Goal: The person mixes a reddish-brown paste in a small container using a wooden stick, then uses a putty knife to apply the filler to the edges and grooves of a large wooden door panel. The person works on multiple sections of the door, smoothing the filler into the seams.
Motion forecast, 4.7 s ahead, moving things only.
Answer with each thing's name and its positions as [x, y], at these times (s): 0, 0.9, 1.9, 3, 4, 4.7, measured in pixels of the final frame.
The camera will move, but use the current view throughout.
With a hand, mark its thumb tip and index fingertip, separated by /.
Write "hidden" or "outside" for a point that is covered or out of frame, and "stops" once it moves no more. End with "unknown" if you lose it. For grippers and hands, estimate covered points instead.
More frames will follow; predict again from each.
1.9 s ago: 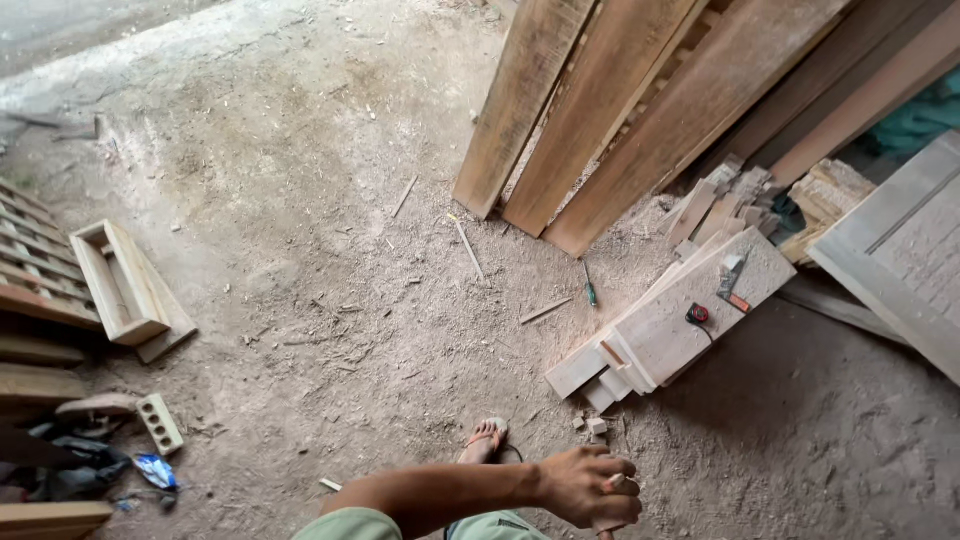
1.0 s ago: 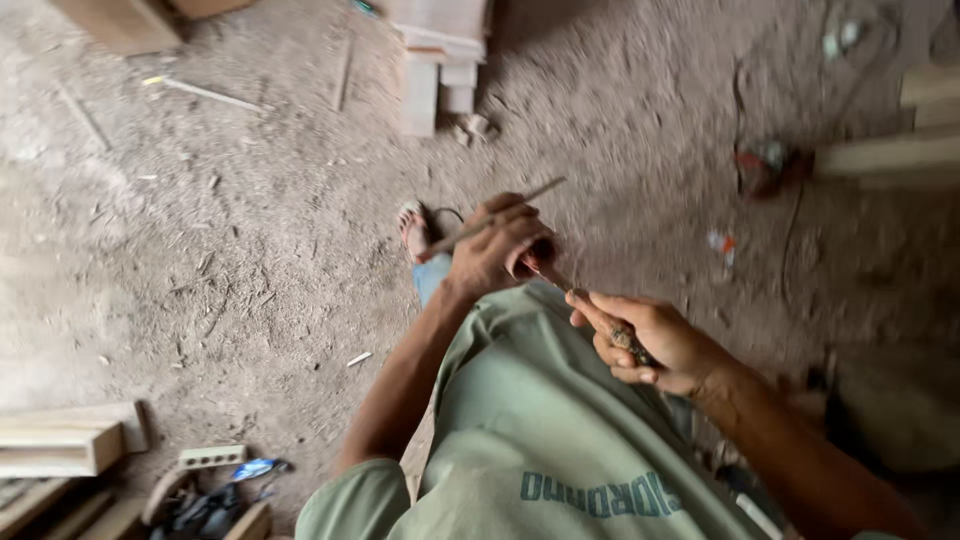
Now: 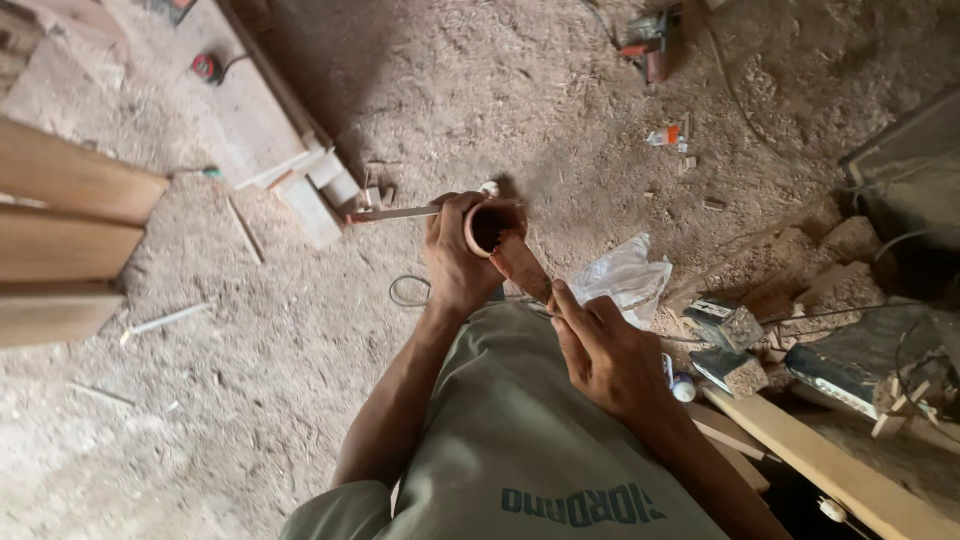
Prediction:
small round filler container: [494, 228] [602, 9] [606, 22] [694, 21] [710, 75] [710, 68]
thin wooden stirring stick: [420, 210] outside outside outside outside [902, 31]
filler-stained putty knife: [537, 285] [672, 30] outside outside hidden outside
left hand: [513, 233]/[482, 202] [627, 35]/outside [603, 89]/outside [705, 57]/outside [721, 91]/[745, 23] [729, 91]/[753, 25]
right hand: [558, 325]/[558, 280] [676, 68]/[701, 47] outside outside outside outside

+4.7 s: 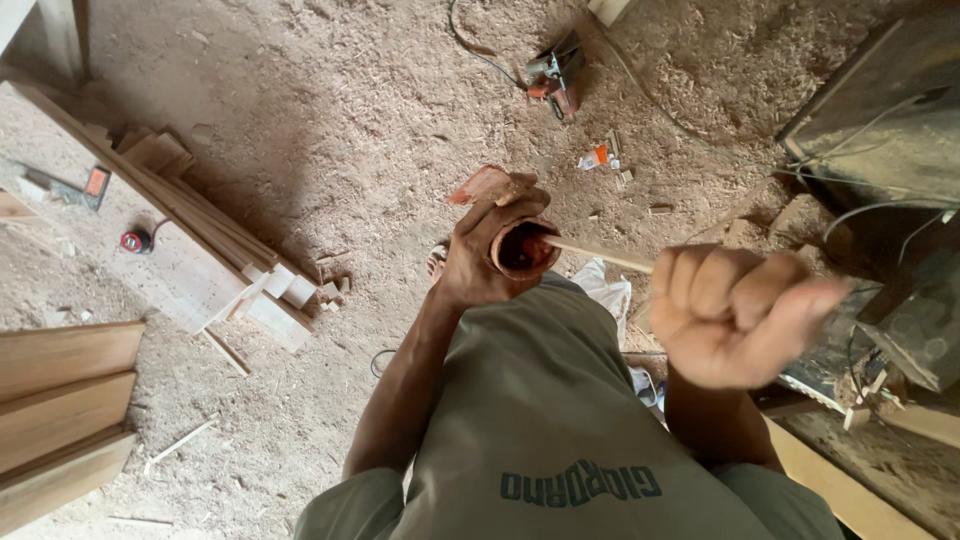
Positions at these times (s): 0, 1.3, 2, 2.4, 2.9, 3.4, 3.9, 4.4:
small round filler container: [525, 249] [534, 303] [528, 296] [527, 296] [526, 287] [530, 290] stops
thin wooden stirring stick: [638, 262] [592, 315] [571, 293] [581, 308] [573, 288] [584, 287] [593, 286] [584, 296]
filler-stained putty knife: [487, 186] [540, 249] [536, 238] [535, 236] [537, 229] [547, 232] [548, 235] [550, 241]
left hand: [552, 260]/[548, 211] [550, 325]/[555, 282] [541, 323]/[551, 280] [537, 325]/[551, 284] [526, 320]/[549, 277] [531, 321]/[552, 281] [527, 327]/[551, 282] [537, 330]/[561, 285]
right hand: [843, 304]/[754, 326] [607, 317]/[594, 337] [585, 284]/[606, 320] [593, 292]/[597, 328] [577, 278]/[595, 308] [610, 284]/[601, 315] [605, 276]/[595, 305] [571, 303]/[609, 312]

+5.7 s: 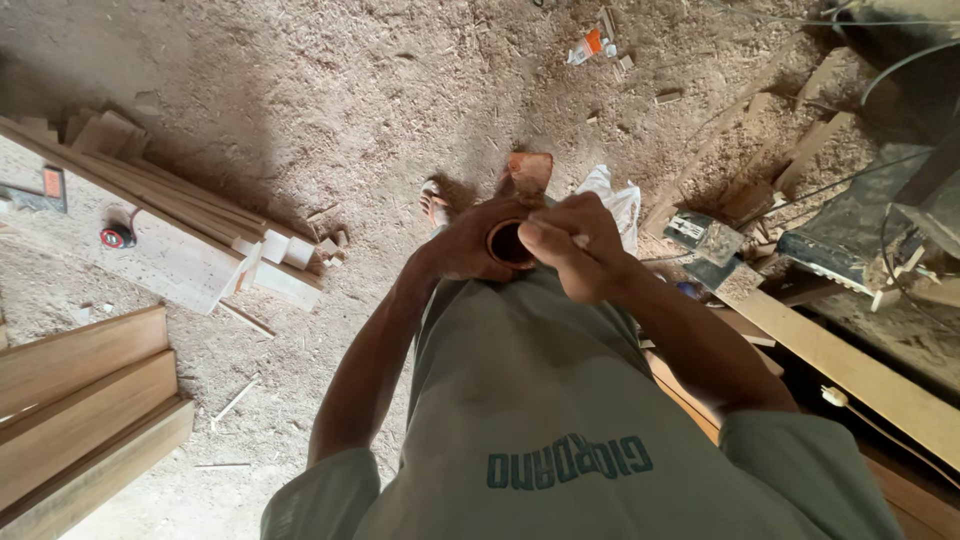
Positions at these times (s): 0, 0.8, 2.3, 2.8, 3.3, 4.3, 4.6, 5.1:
small round filler container: [510, 243] [512, 246] [489, 215] [464, 209] [471, 213] [467, 216] [477, 206] [518, 175]
thin wooden stirring stick: [573, 240] [556, 244] [643, 298] [606, 274] [566, 274] [559, 248] [566, 243] [645, 92]
filler-stained putty knife: [530, 177] [523, 177] [461, 138] [426, 130] [435, 129] [438, 127] [450, 110] [479, 93]
left hand: [519, 278]/[541, 220] [517, 276]/[536, 220] [520, 227]/[501, 178] [497, 219]/[471, 167] [501, 229]/[479, 173] [503, 243]/[492, 185] [506, 240]/[504, 171] [546, 184]/[525, 127]
right hand: [548, 228]/[553, 259] [602, 236]/[592, 271] [599, 300]/[614, 306] [560, 259]/[581, 275] [498, 261]/[546, 279] [526, 237]/[567, 255] [511, 253]/[559, 252] [600, 52]/[612, 122]

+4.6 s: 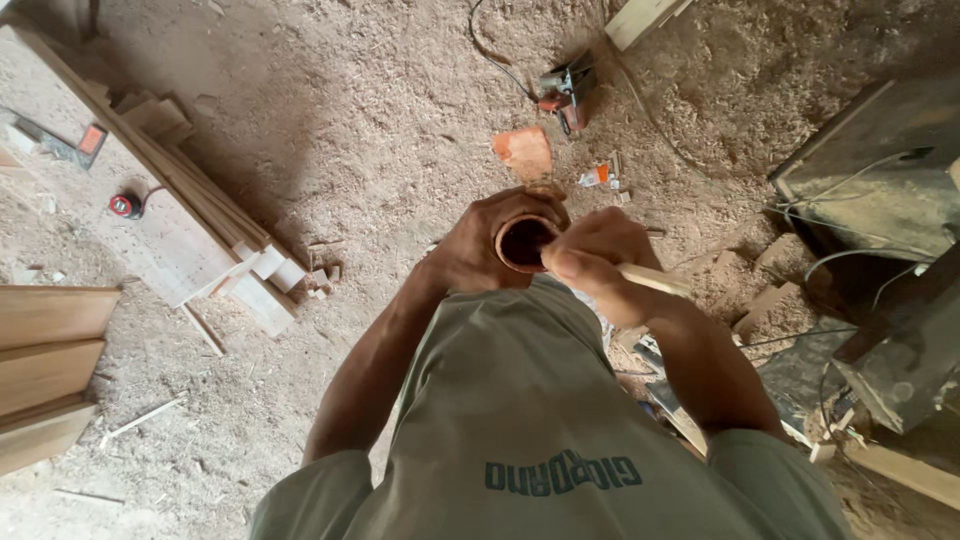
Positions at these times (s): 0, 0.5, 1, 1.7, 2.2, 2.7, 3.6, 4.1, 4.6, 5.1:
small round filler container: [526, 243] [564, 228] [605, 229] [573, 195] [435, 116] [276, 49] outside outside outside outside
thin wooden stirring stick: [618, 270] [703, 177] [773, 231] [733, 161] outside outside outside outside outside outside
filler-stained putty knife: [530, 162] [553, 158] [611, 151] [546, 124] [400, 31] outside outside outside outside outside
left hand: [540, 279]/[560, 219] [583, 243]/[584, 190] [616, 244]/[629, 192] [600, 208]/[596, 154] [460, 139]/[446, 65] [310, 71]/outside outside outside outside outside
right hand: [578, 263]/[603, 283] [667, 144]/[661, 198] [733, 213]/[718, 249] [694, 150]/[682, 200] [428, 46]/[461, 82] outside outside outside outside outside

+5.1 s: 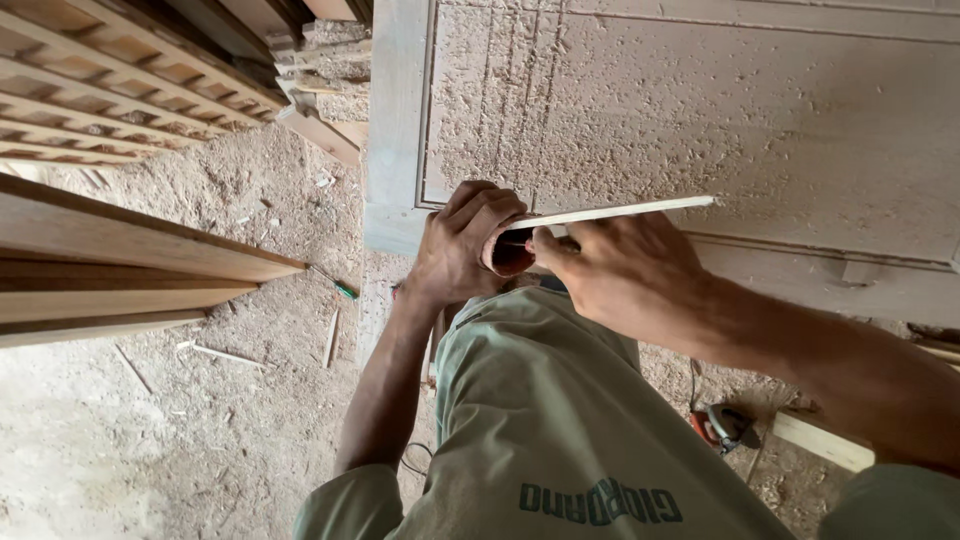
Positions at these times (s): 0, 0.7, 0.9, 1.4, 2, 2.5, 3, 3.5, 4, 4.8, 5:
small round filler container: [510, 249] [557, 203] [564, 185] [597, 158] stops
thin wooden stirring stick: [607, 213] [676, 156] [637, 125] [659, 132] stops
filler-stained putty knife: [540, 246] [606, 212] [659, 191] [701, 190] [536, 176] [347, 209] [349, 214] [351, 235] [343, 231] [367, 225] [341, 214]
left hand: [524, 253]/[520, 206] [579, 206]/[553, 164] [607, 192]/[573, 153] [620, 196]/[560, 126] [541, 273]/[518, 231] [331, 221]/[375, 207] [325, 226]/[374, 209] [319, 233]/[357, 209] stops
right hand: [586, 268]/[539, 237] [647, 221]/[637, 221] [719, 201]/[700, 196] [727, 235]/[712, 225] [546, 197]/[531, 209] [329, 216]/[332, 191] [358, 221]/[339, 196] [337, 234]/[337, 223] [333, 226]/[333, 220] [356, 220]/[350, 213] [343, 218]/[342, 214]

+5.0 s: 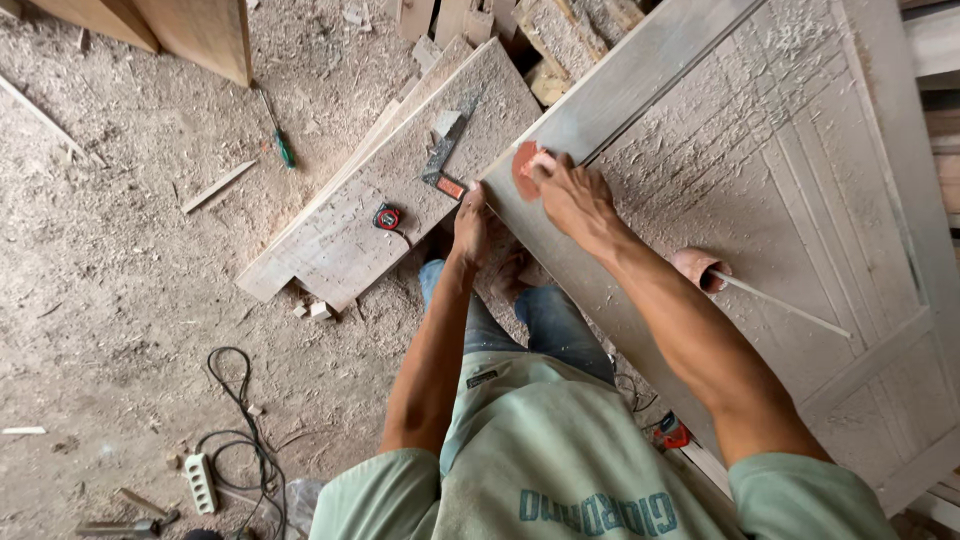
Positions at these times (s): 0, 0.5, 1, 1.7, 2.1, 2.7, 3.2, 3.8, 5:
filler-stained putty knife: [538, 164] [572, 186] [563, 183] [534, 153] [554, 161] [583, 172] [760, 182] [753, 340] outside
left hand: [475, 150]/[505, 151] [477, 150]/[505, 153] [478, 151]/[508, 151] [478, 139]/[511, 155] [482, 127]/[520, 150] [488, 131]/[481, 132] [734, 34]/outside [827, 141]/[852, 125] outside
right hand: [548, 174]/[528, 159] [543, 160]/[530, 111] [581, 190]/[542, 178] [517, 157]/[523, 156] [555, 180]/[524, 155] [588, 183]/[562, 163] [765, 205]/[733, 200] [747, 319]/[722, 328] outside

